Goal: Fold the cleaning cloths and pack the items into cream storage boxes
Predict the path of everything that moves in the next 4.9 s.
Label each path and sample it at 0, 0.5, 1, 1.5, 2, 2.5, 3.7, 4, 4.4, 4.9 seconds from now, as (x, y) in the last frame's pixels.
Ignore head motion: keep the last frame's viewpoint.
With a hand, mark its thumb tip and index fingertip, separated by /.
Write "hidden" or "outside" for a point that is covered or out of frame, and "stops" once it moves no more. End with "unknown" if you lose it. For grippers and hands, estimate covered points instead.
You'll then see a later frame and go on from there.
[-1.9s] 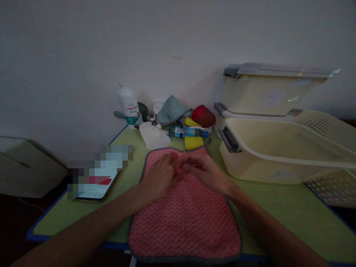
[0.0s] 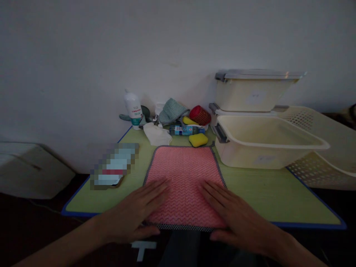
pink cleaning cloth: (185, 185) (185, 197) (183, 192) (181, 187) (183, 182) (184, 180) (183, 179) (184, 180) (186, 179) (181, 178)
left hand: (155, 224)/(171, 191) (141, 234)/(171, 210) unknown
right hand: (210, 231)/(199, 189) (234, 229)/(205, 208) unknown

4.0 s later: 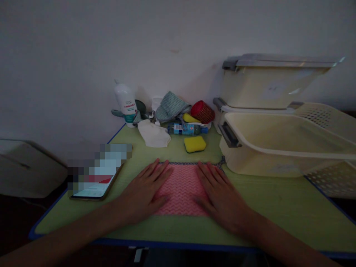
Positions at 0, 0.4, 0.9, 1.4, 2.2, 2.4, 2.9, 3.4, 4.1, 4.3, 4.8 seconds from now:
right hand: (193, 195)/(195, 169) (199, 195)/(202, 170) (215, 167)/(206, 165) (212, 166)/(205, 168) (218, 167)/(208, 169) (220, 169)/(209, 171) (219, 170)/(209, 172) (210, 172)/(203, 176) (172, 197)/(169, 204) (176, 197)/(168, 204) (170, 205)/(170, 213)

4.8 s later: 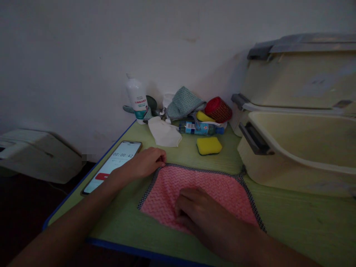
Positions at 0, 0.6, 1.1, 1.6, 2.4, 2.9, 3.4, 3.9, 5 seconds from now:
pink cleaning cloth: (199, 196) (199, 196) (199, 196) (197, 196) (195, 197) (199, 196) (194, 184) (193, 184) (185, 174)
left hand: (162, 164)/(163, 166) (163, 163)/(163, 165) (164, 162)/(163, 165) (163, 162)/(162, 165) (187, 191)/(186, 165) (191, 205)/(196, 173) (183, 193)/(188, 169) (169, 175)/(166, 152) (163, 125)/(169, 119)
right hand: (181, 215)/(181, 224) (158, 241)/(154, 191) (155, 262)/(140, 217) (160, 220)/(155, 195) (186, 200)/(192, 169) (207, 198)/(210, 170) (204, 186)/(206, 161) (228, 209)/(223, 181) (202, 239)/(189, 219)

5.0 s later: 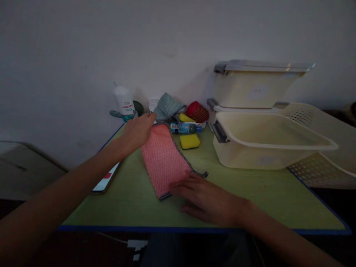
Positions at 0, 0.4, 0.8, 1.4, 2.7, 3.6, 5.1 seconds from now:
pink cleaning cloth: (169, 163) (168, 166) (168, 167) (171, 167) (170, 170) stops
left hand: (149, 125)/(154, 120) (171, 166)/(170, 173) (173, 177)/(174, 177) (170, 179)/(172, 177) (157, 193)/(160, 198) (171, 194)/(180, 173) (174, 194)/(182, 175)
right hand: (182, 207)/(172, 196) (189, 175)/(183, 179) (189, 169)/(182, 163) (193, 165)/(188, 169) (192, 173)/(188, 176) (186, 182)/(186, 183) (177, 170)/(171, 173)

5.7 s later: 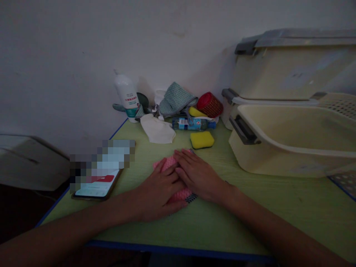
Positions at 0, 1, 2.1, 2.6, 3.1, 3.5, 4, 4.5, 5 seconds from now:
pink cleaning cloth: (177, 177) (179, 179) (167, 166) (166, 165) (166, 164) (166, 166) stops
left hand: (187, 203)/(193, 186) (182, 204)/(195, 178) (183, 175)/(182, 174) (180, 183)/(179, 180) (183, 178)/(179, 175) (175, 164)/(175, 167) stops
right hand: (176, 169)/(173, 157) (185, 194)/(183, 153) (193, 170)/(190, 177) (193, 183)/(187, 185) (194, 182)/(181, 180) (190, 181)/(185, 183) (191, 183)/(185, 185) (187, 183)/(186, 187) (184, 176)/(185, 183)

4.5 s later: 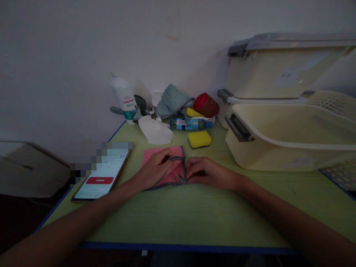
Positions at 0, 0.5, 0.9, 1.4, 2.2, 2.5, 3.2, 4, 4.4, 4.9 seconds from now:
pink cleaning cloth: (164, 167) (165, 167) (164, 166) (164, 166) (165, 167) (164, 167) (166, 175) (177, 177) (179, 176) (178, 171)
left hand: (174, 160)/(174, 163) (174, 161)/(174, 164) (182, 174)/(178, 172) (182, 174)/(181, 179) (181, 178)/(185, 159) (182, 178)/(185, 157) (180, 175)/(183, 161) (185, 177)/(187, 157) (183, 175)/(186, 157) (181, 167)/(185, 155)
right hand: (186, 182)/(185, 185) (183, 175)/(184, 182) (185, 176)/(188, 180) (188, 176)/(189, 179) (187, 177)/(181, 181) (188, 178)/(186, 183) (188, 177)/(193, 177) (188, 190)/(190, 183) (181, 211)/(184, 194) (192, 188)/(191, 187)

